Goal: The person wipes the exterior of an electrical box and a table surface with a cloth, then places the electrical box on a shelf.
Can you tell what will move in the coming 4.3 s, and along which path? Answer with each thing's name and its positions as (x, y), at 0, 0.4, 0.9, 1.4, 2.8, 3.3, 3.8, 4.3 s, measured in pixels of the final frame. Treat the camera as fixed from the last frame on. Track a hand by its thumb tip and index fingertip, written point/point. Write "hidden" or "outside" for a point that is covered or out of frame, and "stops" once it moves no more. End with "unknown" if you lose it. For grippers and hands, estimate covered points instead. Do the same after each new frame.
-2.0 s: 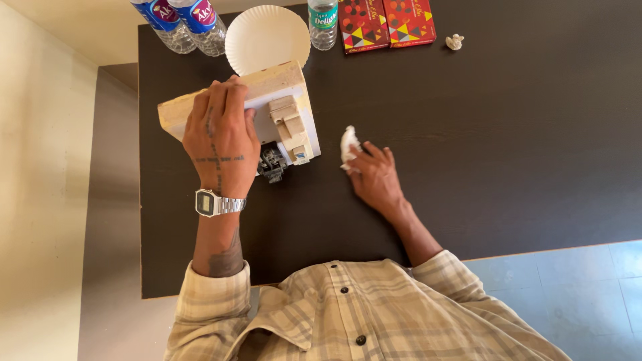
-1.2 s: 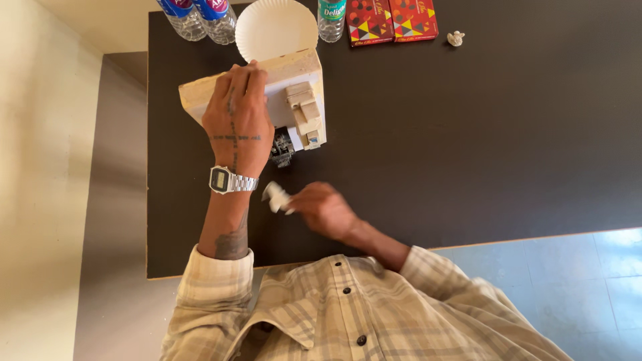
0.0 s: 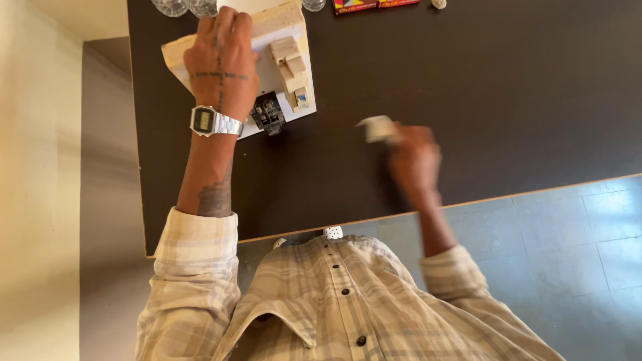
cream electrical box with switches: (261, 70) (272, 86) (176, 79) (165, 91) (262, 110) (302, 136) stops
white wiping cloth: (378, 129) (474, 153) (368, 100) (242, 210) (365, 157) (365, 155) (366, 140) (367, 137)
left hand: (252, 53)/(245, 29) (254, 56)/(250, 30) (169, 93)/(144, 56) (156, 105)/(127, 76) (236, 117)/(210, 92) (246, 147)/(233, 123) (248, 159)/(236, 135) (258, 157)/(245, 137)
right hand: (403, 146)/(395, 132) (480, 168)/(480, 153) (373, 115)/(374, 106) (272, 206)/(260, 202) (371, 165)/(367, 156) (370, 144)/(365, 134) (366, 130)/(360, 120) (366, 126)/(359, 119)

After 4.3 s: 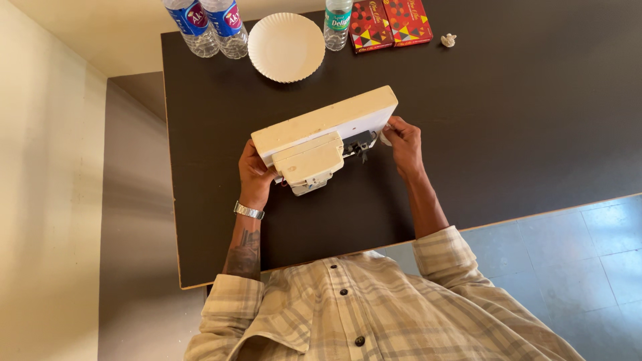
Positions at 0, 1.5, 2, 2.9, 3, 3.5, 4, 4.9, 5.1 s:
cream electrical box with switches: (323, 138) (338, 135) (339, 139) (342, 133) (344, 132) (325, 151) (339, 146) stops
white wiping cloth: (385, 136) (268, 142) (273, 145) (304, 131) (310, 128) (325, 122) (359, 108) (424, 106) (419, 117)
left hand: (284, 162)/(270, 144) (291, 160)/(278, 149) (288, 163)/(277, 151) (293, 165)/(279, 152) (294, 165)/(279, 152) (291, 166)/(279, 154) stops
right hand: (383, 126)/(376, 120) (283, 167)/(270, 145) (279, 180)/(266, 148) (322, 157)/(306, 131) (330, 153)/(313, 129) (344, 147)/(328, 122) (377, 134)/(363, 109) (434, 121)/(432, 97) (425, 126)/(422, 109)

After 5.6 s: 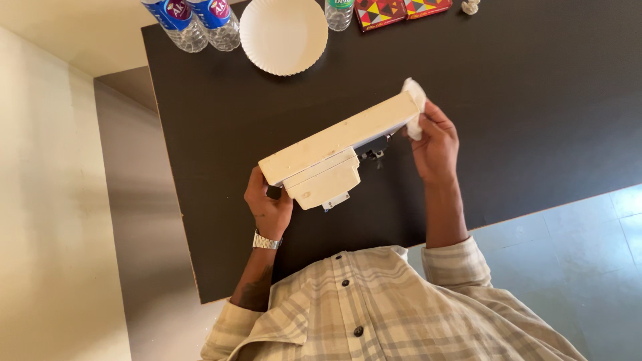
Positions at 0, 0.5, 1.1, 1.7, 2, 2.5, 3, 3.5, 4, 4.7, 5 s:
cream electrical box with switches: (338, 146) (337, 147) (332, 135) (353, 125) (356, 136) (353, 139) (348, 142) (370, 115) (368, 116) (367, 116) (349, 130)
white wiping cloth: (415, 105) (401, 101) (387, 76) (355, 91) (346, 104) (333, 115) (327, 116) (312, 140) (296, 139) (324, 117) (350, 104)
left hand: (289, 178)/(278, 169) (285, 178)/(277, 164) (291, 171)/(287, 172) (312, 156)/(293, 122) (324, 161)/(297, 126) (329, 162)/(306, 135) (327, 153)/(296, 118) (324, 154)/(300, 124) (320, 157)/(298, 135) (323, 157)/(296, 127) (322, 157)/(296, 128)
right hand: (424, 116)/(418, 98) (402, 122)/(404, 111) (395, 102)/(395, 74) (370, 114)/(360, 90) (373, 124)/(351, 105) (357, 134)/(338, 115) (349, 137)/(331, 115) (338, 162)/(327, 138) (327, 165)/(308, 137) (352, 135)/(335, 114) (378, 121)/(358, 102)

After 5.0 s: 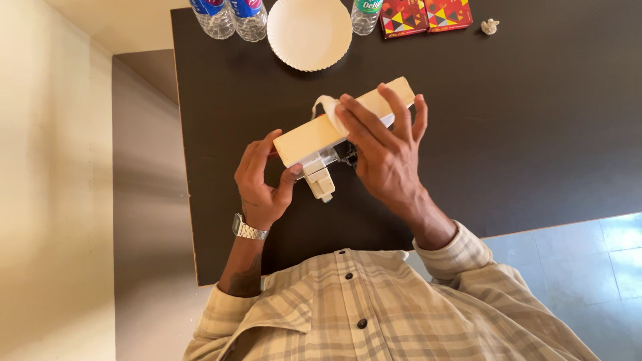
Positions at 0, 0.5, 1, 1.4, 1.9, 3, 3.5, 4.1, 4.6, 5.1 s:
cream electrical box with switches: (331, 136) (340, 135) (338, 134) (335, 133) (333, 132) (344, 124) (349, 134) (333, 137) stops
white wiping cloth: (332, 111) (378, 88) (397, 76) (397, 66) (389, 67) (369, 68) (327, 97) (249, 135) (247, 140) (248, 142)
left hand: (302, 161)/(278, 131) (300, 161)/(276, 131) (297, 160)/(273, 131) (292, 161)/(269, 134) (292, 160)/(263, 122) (352, 117)/(328, 75) (313, 140)/(302, 102) (258, 170)/(253, 143) (261, 175)/(253, 149) (270, 164)/(249, 140)
right hand: (359, 130)/(340, 110) (398, 105)/(383, 83) (410, 96)/(403, 70) (407, 91)/(400, 68) (396, 101)/(385, 80) (384, 93)/(379, 66) (347, 122)/(340, 91) (286, 164)/(255, 138) (275, 174)/(254, 144) (278, 172)/(259, 144)

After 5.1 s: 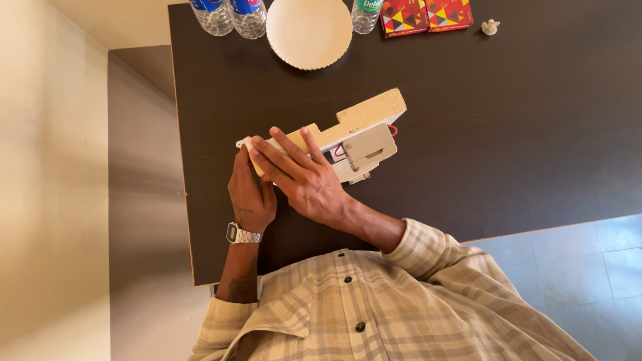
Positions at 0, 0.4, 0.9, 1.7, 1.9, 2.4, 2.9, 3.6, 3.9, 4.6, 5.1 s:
cream electrical box with switches: (331, 142) (320, 146) (321, 145) (323, 143) (321, 144) (324, 142) (324, 140) (324, 140) (318, 138) (310, 137) (320, 168)
white wiping cloth: (246, 143) (313, 113) (323, 115) (329, 106) (317, 117) (385, 107) (347, 100) (403, 79) (431, 119) (411, 167) (411, 167)
left hand: (268, 165)/(246, 140) (266, 165)/(245, 137) (267, 167)/(246, 139) (267, 166)/(247, 137) (266, 166)/(246, 137) (265, 165)/(244, 136) (267, 164)/(247, 134) (263, 164)/(244, 134) (259, 166)/(242, 135) (253, 173)/(243, 146) (255, 184)/(251, 163)
right hand: (276, 174)/(256, 146) (343, 147)/(318, 116) (354, 136)/(334, 113) (358, 138)/(340, 107) (352, 138)/(332, 110) (423, 96)/(403, 91) (348, 141)/(345, 106) (407, 110)/(412, 80) (461, 110)/(436, 101) (379, 159)/(380, 121) (375, 200)/(378, 153)

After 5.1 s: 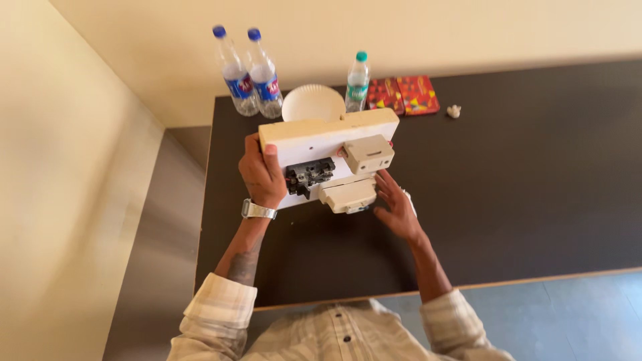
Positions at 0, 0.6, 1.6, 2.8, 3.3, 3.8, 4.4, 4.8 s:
cream electrical box with switches: (327, 162) (354, 186) outside outside outside outside outside hidden
left hand: (271, 146)/(270, 140) (273, 147)/(272, 167) outside outside outside outside outside unknown
right hand: (376, 213)/(381, 168) (377, 207)/(421, 208) outside outside outside outside outside unknown

